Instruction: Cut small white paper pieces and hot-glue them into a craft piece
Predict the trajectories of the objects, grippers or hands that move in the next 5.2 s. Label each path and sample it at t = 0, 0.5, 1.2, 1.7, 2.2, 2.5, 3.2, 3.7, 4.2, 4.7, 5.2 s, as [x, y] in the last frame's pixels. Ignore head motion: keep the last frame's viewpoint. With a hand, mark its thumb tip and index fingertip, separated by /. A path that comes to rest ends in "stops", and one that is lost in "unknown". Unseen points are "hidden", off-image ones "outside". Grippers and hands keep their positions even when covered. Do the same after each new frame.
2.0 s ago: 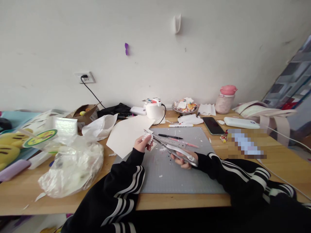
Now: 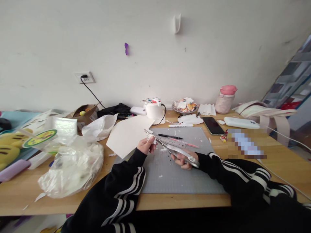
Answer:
right hand: [176, 157]/[174, 159] [179, 155]/[174, 159] [176, 162]/[174, 159] [175, 163]/[174, 159] [175, 163]/[174, 158] [177, 154]/[174, 159] [176, 161]/[175, 158] stops

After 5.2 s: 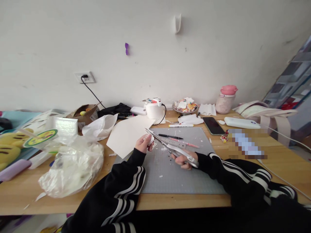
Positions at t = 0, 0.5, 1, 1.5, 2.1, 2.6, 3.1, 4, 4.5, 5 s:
small white printed paper piece: [151, 139] [150, 139] [147, 136] [146, 136] [146, 135] [146, 135] [145, 134] [145, 133] [145, 133] [147, 136]
right hand: [175, 162]/[175, 158] [174, 162]/[174, 158] [175, 162]/[174, 158] [177, 153]/[174, 158] [173, 158]/[176, 158] stops

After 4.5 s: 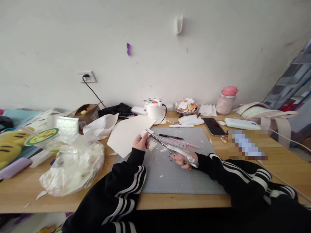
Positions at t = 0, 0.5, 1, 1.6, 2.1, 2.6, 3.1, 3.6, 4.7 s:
small white printed paper piece: [145, 133] [148, 136] [148, 135] [146, 134] [146, 134] [149, 138] [151, 139] [153, 139] [151, 139]
left hand: [149, 132]/[147, 140] [151, 134]/[148, 140] [152, 136]/[147, 142] [150, 134]/[147, 141] [150, 134]/[148, 142] [154, 136]/[149, 142] [155, 135]/[153, 142] [156, 136]/[156, 142] [153, 134]/[151, 141]
right hand: [172, 158]/[174, 158] [173, 157]/[175, 158] [178, 158]/[177, 158] [177, 163]/[176, 159] [177, 163]/[175, 159] [177, 162]/[176, 158] [177, 162]/[175, 158] [176, 162]/[175, 158] [175, 157]/[175, 158]

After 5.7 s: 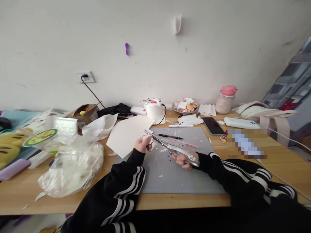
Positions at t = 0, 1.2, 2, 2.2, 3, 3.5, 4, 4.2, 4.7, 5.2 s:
left hand: [152, 136]/[150, 143] [151, 135]/[148, 141] [149, 134]/[147, 141] [150, 134]/[147, 142] [150, 134]/[147, 141] [149, 133]/[147, 141] [146, 131]/[148, 139] [150, 135]/[148, 141] stops
right hand: [177, 159]/[176, 158] [177, 155]/[175, 159] [176, 164]/[175, 158] [175, 162]/[175, 158] [177, 166]/[175, 158] [176, 164]/[175, 158] [177, 166]/[174, 158] [177, 166]/[174, 158] [179, 155]/[175, 159] [179, 154]/[176, 159]

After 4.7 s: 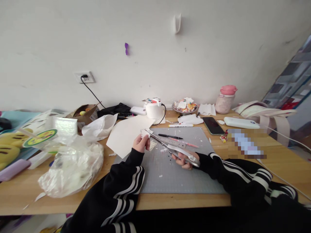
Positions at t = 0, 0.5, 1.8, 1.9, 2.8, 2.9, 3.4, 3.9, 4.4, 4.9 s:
right hand: [179, 155]/[175, 159] [179, 154]/[176, 159] [175, 160]/[177, 158] [174, 160]/[178, 158] [174, 159]/[177, 158] [174, 160]/[177, 158] [174, 161]/[176, 157] [174, 160]/[175, 158] [176, 154]/[175, 158] [174, 163]/[175, 159]

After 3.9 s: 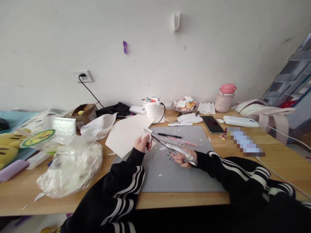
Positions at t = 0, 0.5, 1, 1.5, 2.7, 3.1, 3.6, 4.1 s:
right hand: [174, 160]/[175, 157] [175, 153]/[175, 158] [174, 162]/[175, 158] [174, 163]/[175, 158] [178, 168]/[176, 158] [179, 167]/[178, 159] [180, 162]/[178, 159] [180, 168]/[177, 159]

